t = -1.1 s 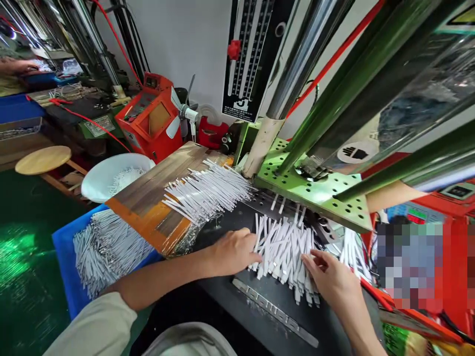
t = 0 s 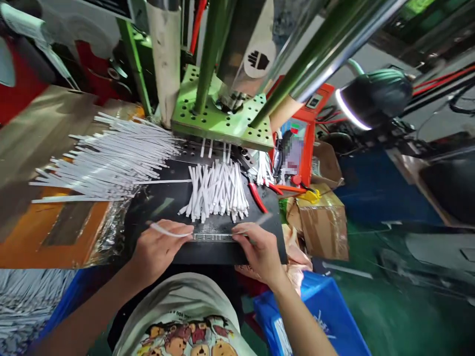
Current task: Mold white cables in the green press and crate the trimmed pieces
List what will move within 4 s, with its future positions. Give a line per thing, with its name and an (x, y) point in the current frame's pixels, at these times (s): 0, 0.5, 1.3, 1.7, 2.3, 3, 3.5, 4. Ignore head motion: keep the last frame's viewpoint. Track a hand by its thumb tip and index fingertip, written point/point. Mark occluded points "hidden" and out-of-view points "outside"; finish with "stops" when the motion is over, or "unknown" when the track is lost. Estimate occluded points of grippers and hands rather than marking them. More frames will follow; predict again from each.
slotted metal jig bar: (214, 237) (220, 237) (215, 237) (215, 237) (216, 238) (223, 238) (216, 237) (216, 237)
slotted metal jig bar: hidden hidden (222, 122) (222, 122) (222, 122) (222, 122) (229, 143) (238, 169)
bunch of four white cables: (217, 149) (217, 149) (217, 149) (217, 149) (217, 149) (217, 149) (217, 149) (261, 193)
flat white cable: (169, 232) (227, 269) (218, 254) stops
flat white cable: (192, 210) (246, 263) (244, 251) stops
flat white cable: hidden hidden hidden (127, 205) (189, 257) (203, 257) (201, 253) (201, 253)
flat white cable: hidden hidden hidden (302, 206) (265, 252) (272, 254) stops
left hand: (187, 233)/(194, 231) (211, 242)/(217, 240) (168, 159)/(168, 162) (150, 187)/(150, 174) (203, 240)/(208, 239) (198, 220)/(211, 221) (206, 116)/(206, 108) (198, 172)/(207, 162)
right hand: (238, 231)/(232, 233) (234, 243)/(224, 244) (179, 178)/(179, 179) (252, 220)/(245, 217) (239, 244)/(233, 243) (247, 198)/(237, 195) unknown

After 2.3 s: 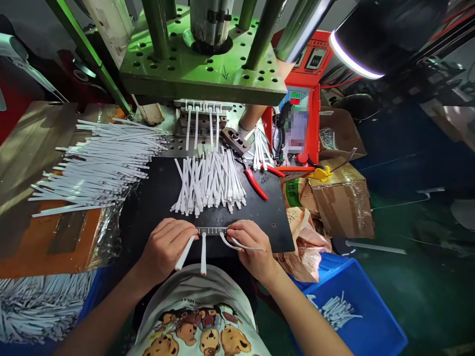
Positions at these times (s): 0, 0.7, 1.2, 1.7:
slotted metal jig bar: (203, 107) (203, 107) (212, 129) (222, 157)
bunch of four white cables: (203, 129) (203, 129) (203, 129) (252, 180)
flat white cable: (184, 253) (197, 253) (195, 248) (195, 248)
left hand: (193, 237)/(198, 235) (185, 217)/(199, 216) (188, 104)/(187, 96) (181, 167)/(190, 155)
right hand: (234, 236)/(226, 236) (238, 187)/(227, 186) unknown

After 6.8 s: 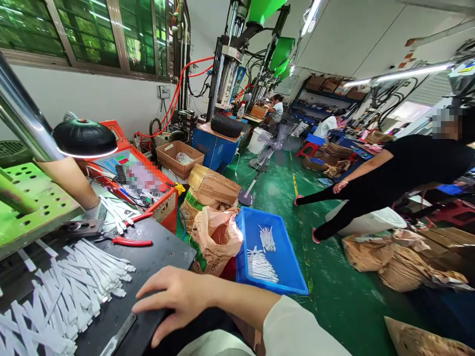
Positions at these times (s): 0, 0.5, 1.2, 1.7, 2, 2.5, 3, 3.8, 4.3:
slotted metal jig bar: (119, 336) outside outside outside outside outside outside outside outside
white plastic sprue: hidden outside outside (118, 310) (227, 213) hidden hidden hidden hidden
right hand: (147, 338)/(135, 308) (99, 345)/outside (43, 293)/(31, 310) (139, 261)/(122, 261) (226, 216)/(223, 210) outside (78, 273)/(96, 257) outside outside

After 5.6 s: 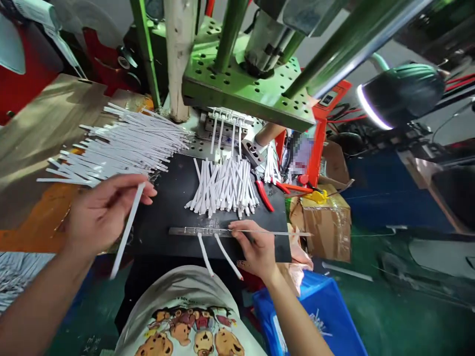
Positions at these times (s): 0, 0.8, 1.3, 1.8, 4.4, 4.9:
slotted metal jig bar: (229, 118) (229, 118) (233, 119) (238, 120) (223, 242) (223, 242)
flat white cable: (221, 135) (221, 135) (221, 135) (223, 135) (236, 270) (236, 270)
flat white cable: (233, 138) (233, 138) (233, 138) (239, 141) (264, 273) (264, 273)
flat white cable: (214, 134) (214, 134) (214, 134) (214, 133) (241, 275) (241, 275)
flat white cable: (240, 140) (240, 140) (240, 140) (248, 145) (281, 276) (281, 276)
flat white cable: (128, 229) (191, 258) (217, 136) stops
flat white cable: (271, 233) (241, 255) (253, 143) stops
left hand: (142, 192)/(147, 181) (190, 236)/(197, 236) (225, 110)/(221, 102) (223, 121)/(225, 116) (192, 172)/(209, 156) unknown
right hand: (235, 229)/(231, 231) (230, 237)/(221, 235) unknown

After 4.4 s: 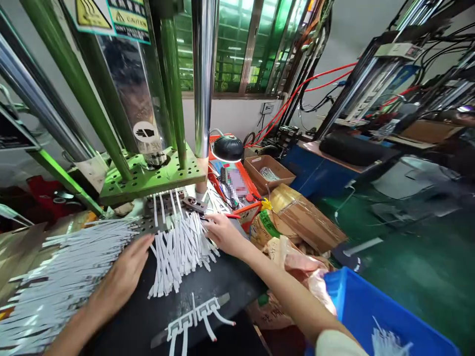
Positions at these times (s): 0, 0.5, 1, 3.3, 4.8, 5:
right hand: (206, 234)/(203, 228) (254, 288)/(238, 269) (252, 291)/(238, 270) (269, 276)/(261, 268) (121, 272)/(121, 268) (120, 271)/(118, 269)

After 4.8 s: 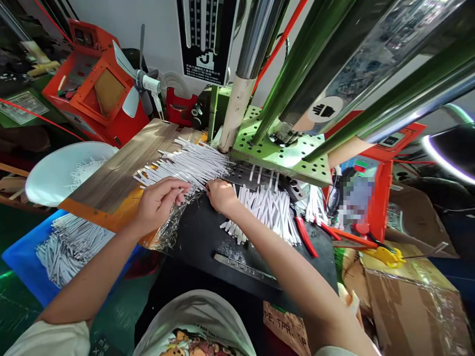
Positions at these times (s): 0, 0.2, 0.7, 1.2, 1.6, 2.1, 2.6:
flat white cable: hidden (152, 225) (218, 288) (264, 305) (264, 299) stops
flat white cable: hidden hidden (313, 297) (295, 313) (294, 307) stops
left hand: (179, 191)/(189, 187) (187, 197)/(189, 189) (236, 267)/(245, 267) (247, 274)/(250, 274) (234, 263)/(231, 258) (190, 198)/(190, 198) (217, 234)/(221, 226)
right hand: (209, 192)/(209, 188) (211, 191)/(209, 188) (273, 274)/(268, 271) (261, 281)/(255, 279) (250, 237)/(238, 238) (214, 180)/(210, 180) (272, 236)/(269, 239)

